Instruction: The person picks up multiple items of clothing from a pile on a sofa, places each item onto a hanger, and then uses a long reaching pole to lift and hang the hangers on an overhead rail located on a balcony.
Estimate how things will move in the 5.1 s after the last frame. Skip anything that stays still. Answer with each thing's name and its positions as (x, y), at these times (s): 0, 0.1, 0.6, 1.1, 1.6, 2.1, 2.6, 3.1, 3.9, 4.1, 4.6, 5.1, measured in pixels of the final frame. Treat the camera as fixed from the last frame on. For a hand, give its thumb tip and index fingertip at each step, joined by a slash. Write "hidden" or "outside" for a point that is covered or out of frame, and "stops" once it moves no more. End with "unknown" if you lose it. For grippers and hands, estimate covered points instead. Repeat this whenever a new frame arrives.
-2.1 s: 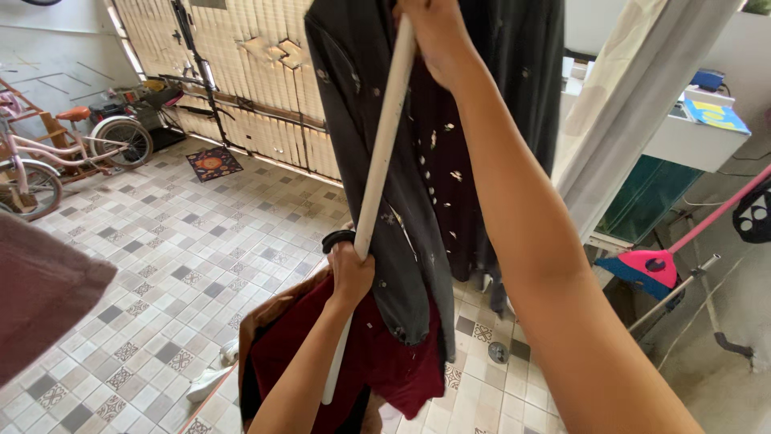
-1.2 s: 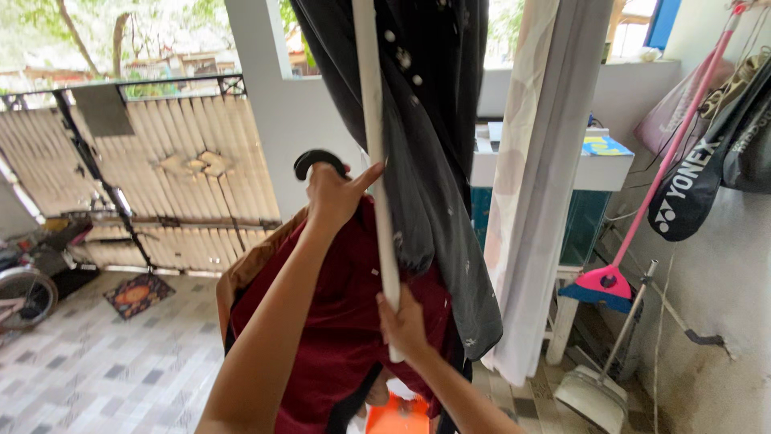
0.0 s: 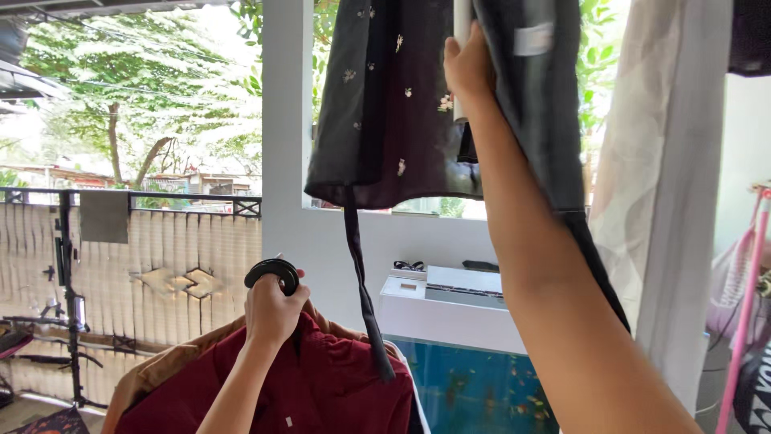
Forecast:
white reaching pole: (461, 27) (463, 24) (400, 96) (417, 62) (440, 19) (466, 47) (399, 126) (364, 398) outside outside outside (140, 413)
black floral dress on hanger: (428, 102) (411, 106) (385, 164) (372, 148) (492, 97) (535, 48) (479, 333) stops
maroon pants on hanger: (301, 386) (306, 384) (277, 386) (239, 383) (247, 351) (256, 338) (233, 388) outside outside outside (274, 364) (266, 298)
white T-shirt on hanger: (407, 380) (414, 384) (395, 405) (378, 397) (360, 388) (368, 380) (345, 433) outside outside outside hidden hidden
orange-brown shirt on hanger: (157, 368) (170, 369) (159, 359) (117, 344) (137, 318) (151, 306) (132, 329) (130, 354) outside outside outside outside
left hand: (302, 284)/(301, 281) (303, 287)/(294, 273) (287, 291)/(285, 297) (270, 285)/(272, 282) (269, 255)/(272, 247) (272, 247)/(270, 235) (273, 269)/(271, 261) (275, 314)/(252, 318) (233, 353)/(210, 370) (162, 350)/(150, 406) outside/(33, 371) outside/(57, 379)
right hand: (451, 32)/(477, 16) (448, 36)/(466, 31) (392, 178)/(410, 164) (401, 128)/(407, 119) (428, 48)/(442, 39) outside (385, 155)/(393, 144) (351, 328)/(357, 334) outside outside (296, 341)/(303, 344) (191, 229)/(186, 244)

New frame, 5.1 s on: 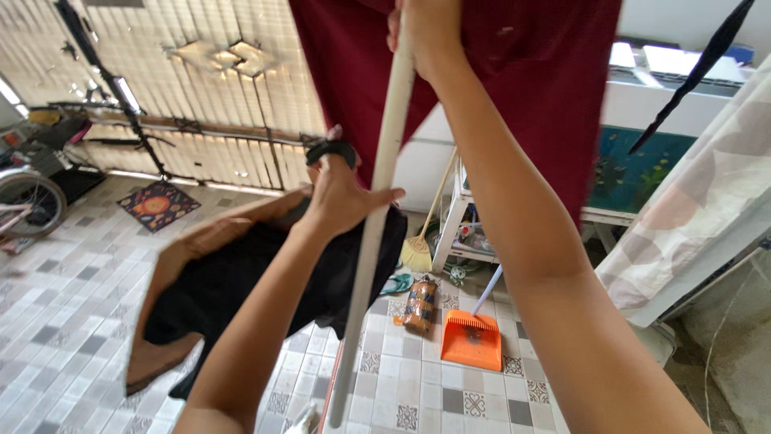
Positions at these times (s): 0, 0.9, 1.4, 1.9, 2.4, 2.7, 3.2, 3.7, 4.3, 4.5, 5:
white reaching pole: (385, 169) outside outside outside outside outside outside (443, 182) (411, 253) (375, 191) (402, 200)
maroon pants on hanger: (494, 66) outside outside outside outside outside hidden hidden hidden hidden hidden
white T-shirt on hanger: hidden hidden hidden (481, 198) (484, 170) (460, 178) (425, 206) (401, 216) (405, 197) (411, 204) (351, 135)
black pants on hanger: (277, 283) (376, 217) (382, 195) (372, 168) (364, 154) (364, 168) (348, 213) (341, 255) (337, 260) (339, 270) (341, 330)
orange-brown shirt on hanger: (193, 247) (282, 131) (307, 86) (413, 91) (419, 113) (411, 142) (383, 193) (366, 218) (374, 227) (377, 226) (290, 240)
left hand: (394, 193)/(335, 141) (428, 33)/(401, 5) outside/(432, 0) (403, 24)/(385, 36) (384, 12)/(386, 20) (367, 21)/(373, 1) (346, 64)/(359, 57) (329, 121)/(341, 109) (325, 134)/(329, 115) (324, 133)/(320, 101) (365, 231)/(361, 225)
right hand: outside/(405, 6) (387, 285)/(387, 287) (491, 129)/(497, 132) outside outside outside outside (431, 166)/(429, 175) (395, 251)/(393, 247) (386, 232)/(380, 227) (370, 93)/(375, 105)

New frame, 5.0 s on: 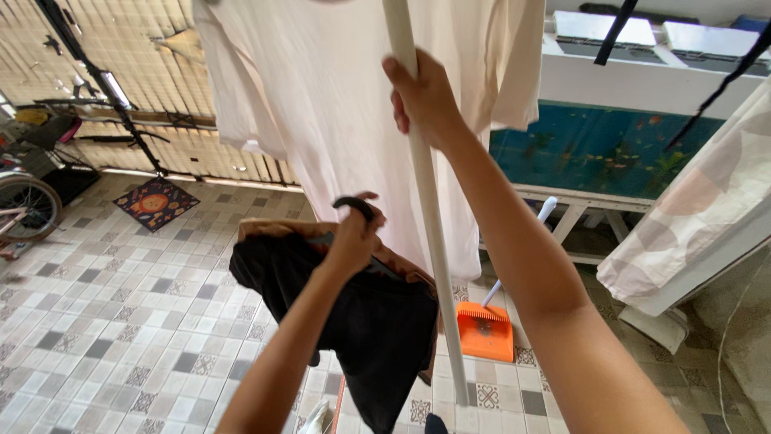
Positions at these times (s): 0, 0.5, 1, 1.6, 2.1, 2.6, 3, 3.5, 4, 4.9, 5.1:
white reaching pole: (424, 181) (402, 142) (430, 28) outside outside outside outside (465, 117) (409, 248) (370, 264) (360, 256)
white T-shirt on hanger: (367, 108) (305, 61) outside outside outside outside outside stops
black pants on hanger: (361, 325) (379, 314) (380, 228) (395, 182) (404, 164) (352, 166) (338, 194) (334, 255) (320, 271) (282, 275) (285, 277)
orange-brown shirt on hanger: (301, 231) (307, 233) (291, 107) (314, 37) (437, 61) (423, 100) (406, 127) (377, 157) (359, 167) (299, 145) (309, 152)
left hand: (381, 217)/(377, 211) (423, 200)/(398, 172) (450, 26)/(423, 22) outside outside (385, 4)/outside (334, 45)/(335, 37) (313, 89)/(316, 76) (296, 109)/(293, 87) (237, 76)/(239, 101) (247, 93)/(251, 115)
right hand: (386, 59)/(391, 74) (397, 7)/outside (456, 222)/(476, 189) (466, 205)/(467, 216) outside outside outside (450, 77)/(448, 58) (392, 228)/(392, 236) (348, 254)/(357, 254) (339, 250)/(343, 251)

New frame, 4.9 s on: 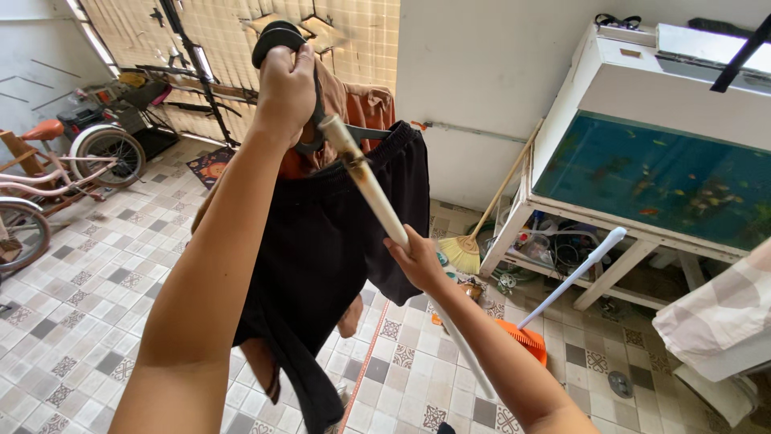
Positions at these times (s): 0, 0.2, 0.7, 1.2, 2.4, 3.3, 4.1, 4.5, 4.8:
white reaching pole: (407, 253) (399, 244) (398, 258) (453, 201) (409, 51) outside outside outside (463, 162)
black pants on hanger: (319, 247) (322, 251) (321, 255) (362, 161) outside outside outside outside outside
orange-brown shirt on hanger: (355, 121) (364, 129) (352, 131) (239, 282) (346, 275) (443, 152) (378, 131) (349, 170) (335, 197)
left hand: (307, 44)/(305, 69) (314, 63)/(314, 86) (296, 59)/(299, 73) (231, 114)/(214, 117) (409, 148)/(373, 127) outside outside outside (356, 20)/outside
right hand: (386, 239)/(396, 241) (378, 234)/(382, 235) (372, 245)/(379, 246) (433, 162)/(440, 172) (431, 152)/(418, 128) outside outside outside (443, 97)/(448, 90)

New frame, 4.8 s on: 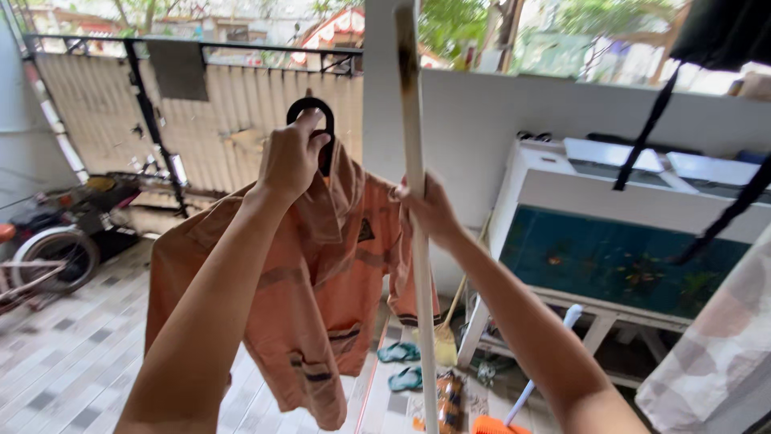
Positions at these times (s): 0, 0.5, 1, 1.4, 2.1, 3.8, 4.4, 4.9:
white reaching pole: (420, 241) (390, 331) (374, 280) (317, 223) (359, 63) hidden outside outside
orange-brown shirt on hanger: (307, 277) (323, 277) (313, 210) (332, 154) outside hidden outside hidden
left hand: (325, 134)/(318, 111) (308, 137)/(296, 110) (349, 259)/(320, 215) (328, 330)/(318, 312) (359, 47)/outside (286, 75)/(267, 54) (280, 86)/(261, 68) (289, 107)/(274, 84)
right hand: (399, 189)/(403, 183) (361, 279)/(361, 290) (342, 189)/(356, 191) (289, 52)/(302, 42) (357, 165)/(362, 173) unknown

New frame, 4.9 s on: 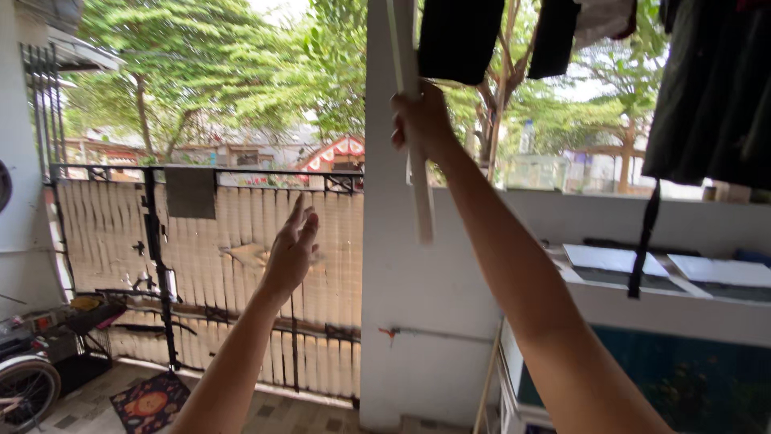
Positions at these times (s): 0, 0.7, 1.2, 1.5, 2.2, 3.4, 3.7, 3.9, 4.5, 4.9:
white reaching pole: (410, 96) (503, 356) outside hidden hidden hidden hidden hidden hidden hidden
left hand: (313, 216)/(299, 194) (526, 391)/(518, 375) outside unknown
right hand: (396, 100)/(403, 93) (531, 417)/(535, 400) outside unknown

